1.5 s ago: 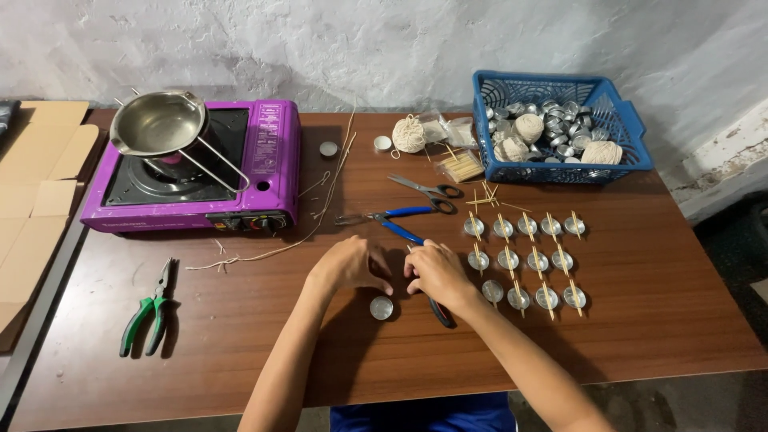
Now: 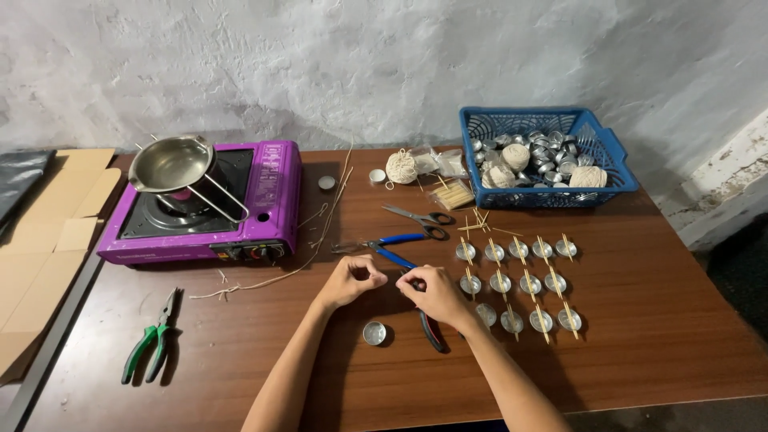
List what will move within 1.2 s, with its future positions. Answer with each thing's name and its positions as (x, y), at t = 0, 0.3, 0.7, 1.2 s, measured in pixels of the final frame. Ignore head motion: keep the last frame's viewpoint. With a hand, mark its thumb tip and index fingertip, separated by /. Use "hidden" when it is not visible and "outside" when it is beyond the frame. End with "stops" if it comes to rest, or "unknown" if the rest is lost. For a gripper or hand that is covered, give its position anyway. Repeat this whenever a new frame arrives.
short candle wick with metal tab: (389, 277) (385, 272) (363, 259) (363, 258)
left hand: (385, 281)/(382, 281) (383, 275)/(377, 275) (366, 257)/(359, 261) (365, 258)/(359, 259)
right hand: (400, 286)/(398, 285) (396, 286)/(394, 287) (431, 201)/(426, 200) (446, 188)/(446, 186)

